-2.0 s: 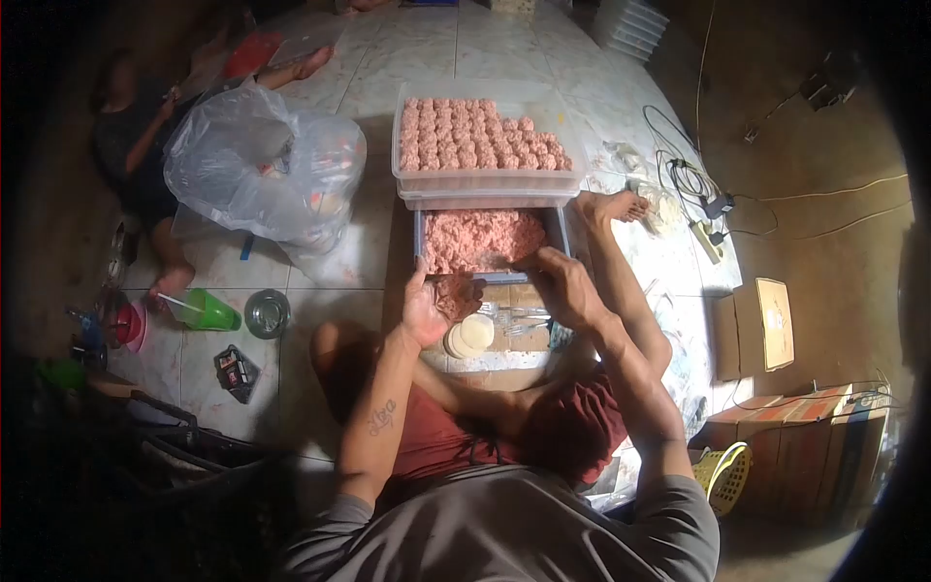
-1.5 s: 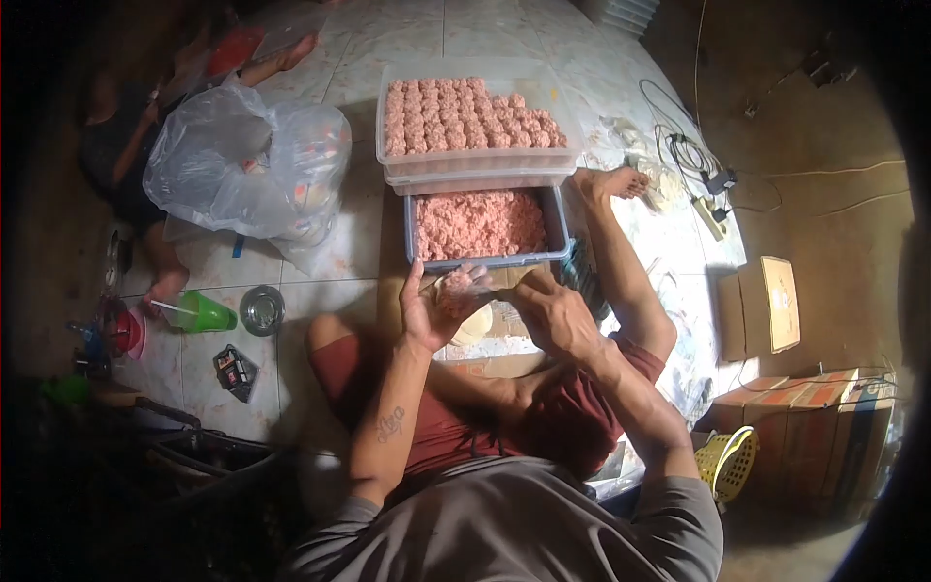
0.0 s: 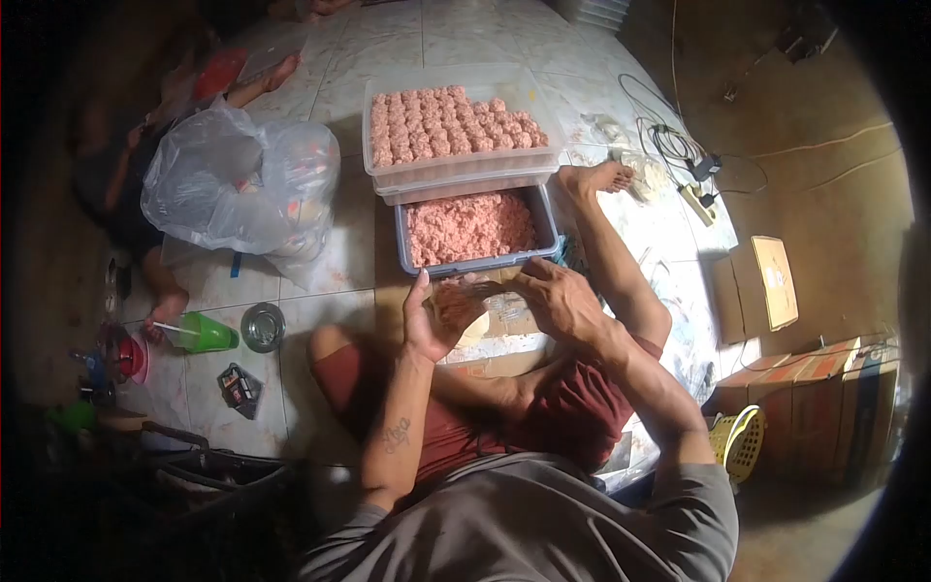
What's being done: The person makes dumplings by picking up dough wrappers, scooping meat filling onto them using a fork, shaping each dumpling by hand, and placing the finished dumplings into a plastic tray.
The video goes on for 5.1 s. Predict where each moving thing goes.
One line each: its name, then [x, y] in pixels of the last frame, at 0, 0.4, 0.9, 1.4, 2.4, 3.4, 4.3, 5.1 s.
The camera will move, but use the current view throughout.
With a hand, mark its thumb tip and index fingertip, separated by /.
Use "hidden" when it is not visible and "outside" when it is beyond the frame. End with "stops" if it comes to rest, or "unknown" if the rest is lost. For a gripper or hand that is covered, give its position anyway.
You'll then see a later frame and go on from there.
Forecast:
metal fork: [499, 287] [491, 295] [475, 263] [504, 294] [499, 299] [492, 308] [488, 309] [494, 321]
dumpling wrapper with meat filling: [457, 303] [451, 294] [466, 308] [452, 294] [438, 287] [461, 299] [458, 302] [474, 315]
left hand: [418, 269]/[473, 271] [418, 270]/[465, 268] [477, 314]/[477, 294] [481, 303]/[460, 285] [469, 298]/[449, 284] [491, 309]/[472, 293] [480, 310]/[465, 297] [497, 323]/[482, 312]
right hand: [532, 295]/[505, 280] [517, 305]/[500, 288] [481, 285]/[479, 272] [523, 308]/[518, 301] [518, 319]/[511, 317] [507, 332]/[496, 315] [509, 320]/[500, 310] [525, 332]/[522, 330]

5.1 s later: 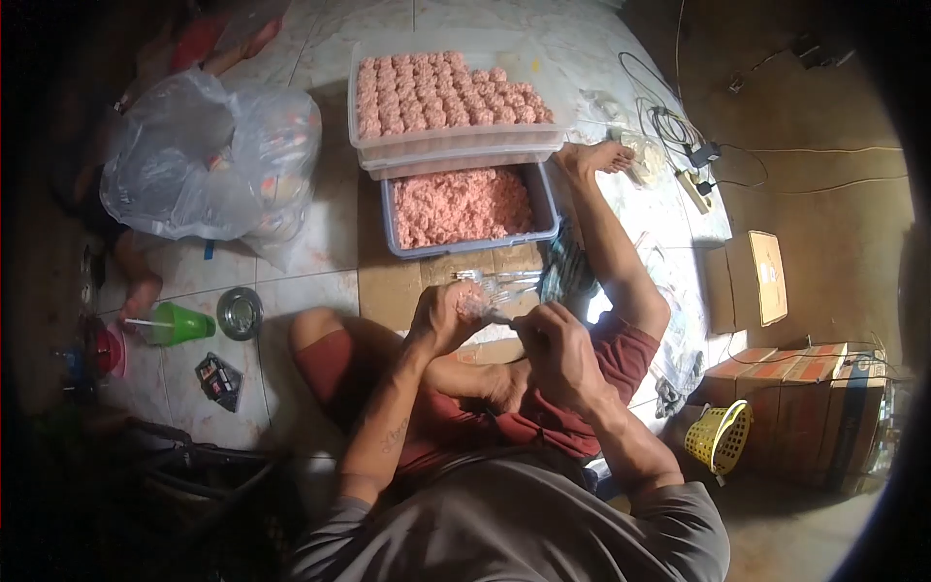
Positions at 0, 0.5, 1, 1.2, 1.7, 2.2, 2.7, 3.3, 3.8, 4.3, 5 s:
metal fork: [496, 317] [487, 319] [493, 272] [499, 293] [489, 309] [502, 300] [488, 318] [504, 308] [520, 269] [481, 295] [482, 310]
dumpling wrapper with meat filling: [470, 304] [460, 307] [438, 313] [451, 313] [458, 298] [447, 315] [464, 303] [465, 302] [444, 308] [441, 292] [472, 299]
left hand: [495, 314]/[478, 301] [493, 316]/[467, 303] [481, 337]/[463, 310] [482, 317]/[462, 309] [481, 309]/[466, 291] [479, 314]/[471, 301] [489, 313]/[472, 300] [495, 312]/[478, 296] [482, 327]/[463, 298] [467, 302]/[454, 295] [500, 319]/[491, 300]
right hand: [530, 330]/[526, 328] [524, 331]/[513, 323] [496, 289]/[498, 293] [517, 309]/[520, 307] [524, 329]/[524, 318] [526, 324]/[522, 322] [519, 325]/[516, 321] [530, 324]/[527, 320] [544, 279]/[536, 271] [499, 305]/[490, 301] [531, 326]/[519, 317]

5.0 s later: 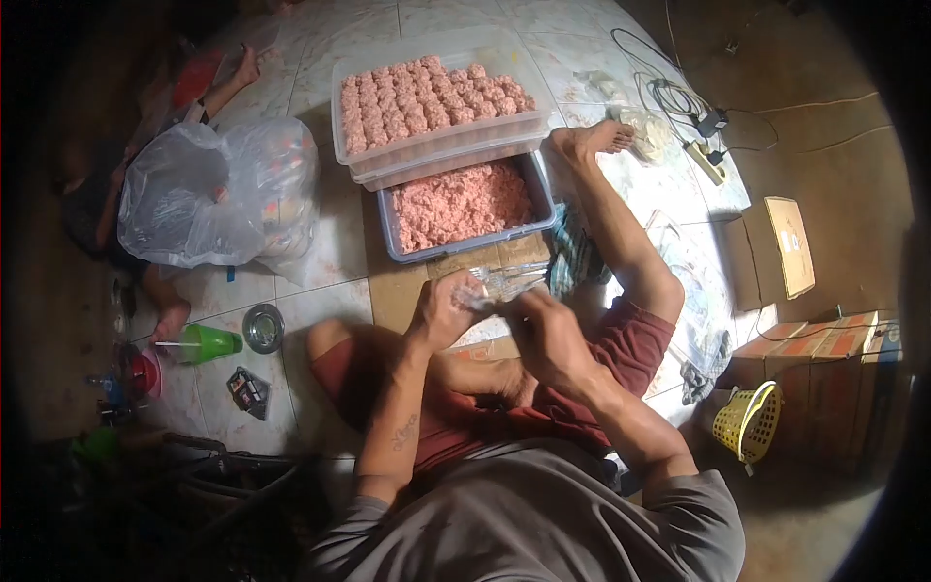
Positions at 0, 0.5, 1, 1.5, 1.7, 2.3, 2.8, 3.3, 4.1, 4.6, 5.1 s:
metal fork: [487, 306] [490, 312] [447, 224] [447, 224] [447, 224] [447, 224] [447, 224] [422, 204] [446, 199] [434, 215] [489, 227]
dumpling wrapper with meat filling: [464, 297] [461, 303] [458, 234] [490, 51] [477, 73] stops
dumpling wrapper with meat filling: hidden hidden hidden [463, 295] [463, 295] [463, 295] hidden hidden [467, 317] [469, 317] [436, 251]
left hand: [494, 314]/[484, 296] [485, 312]/[471, 298] [464, 253]/[458, 223] [518, 342]/[516, 326] [512, 351]/[518, 329] [505, 329]/[505, 307] [492, 305]/[478, 291] [470, 300]/[458, 298] [477, 307]/[467, 297] [481, 307]/[473, 300] [375, 239]/[435, 220]
right hand: [518, 318]/[505, 311] [515, 314]/[510, 308] [468, 250]/[466, 225] [486, 50]/[484, 44] [482, 69]/[486, 67] [490, 63]/[469, 64] [471, 204]/[478, 200] [415, 210]/[418, 207] [447, 200]/[448, 195] [434, 208]/[437, 210] [497, 241]/[486, 227]

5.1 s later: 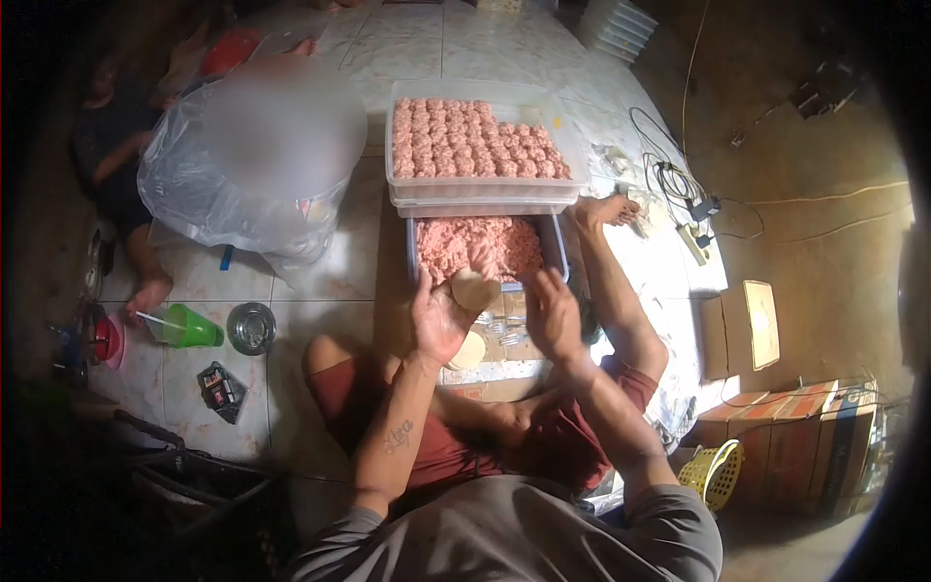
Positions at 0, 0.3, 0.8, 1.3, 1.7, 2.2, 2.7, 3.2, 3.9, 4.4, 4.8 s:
metal fork: [516, 276] [485, 306] [513, 326] [486, 324] [484, 341] [493, 319] [493, 341] [502, 350] [498, 357] [521, 350] [515, 339]
dumpling wrapper with meat filling: [473, 290] [467, 300] [472, 326] [466, 328] [456, 331] [487, 360] [457, 314] [471, 336] [454, 333] [469, 337] [468, 327]
left hand: [419, 266]/[478, 261] [424, 276]/[481, 265] [427, 293]/[494, 303] [417, 304]/[477, 295] [408, 302]/[469, 297] [473, 341]/[494, 328] [495, 326]/[481, 311] [504, 349]/[481, 326] [498, 361]/[474, 317] [500, 354]/[486, 321] [497, 341]/[476, 325]
right hand: [529, 291]/[522, 277] [513, 332]/[506, 314] [542, 344]/[512, 328] [522, 347]/[500, 326] [522, 363]/[501, 344] [514, 361]/[497, 350] [506, 357]/[497, 358] [505, 367]/[495, 363] [517, 372]/[506, 373] [537, 364]/[527, 358] [530, 362]/[523, 351]

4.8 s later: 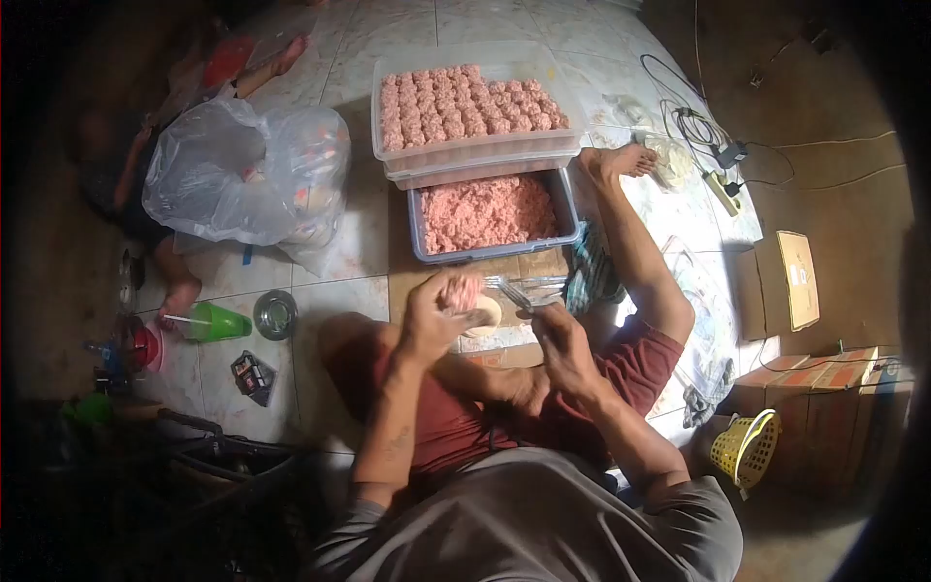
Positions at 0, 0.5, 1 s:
metal fork: [521, 301] [534, 281] [538, 294]
dumpling wrapper with meat filling: [461, 292] [443, 283] [459, 297]
left hand: [491, 305]/[469, 289] [481, 304]/[468, 264] [488, 310]/[475, 294]
right hand: [535, 326]/[527, 314] [554, 312]/[550, 290] [565, 314]/[558, 293]

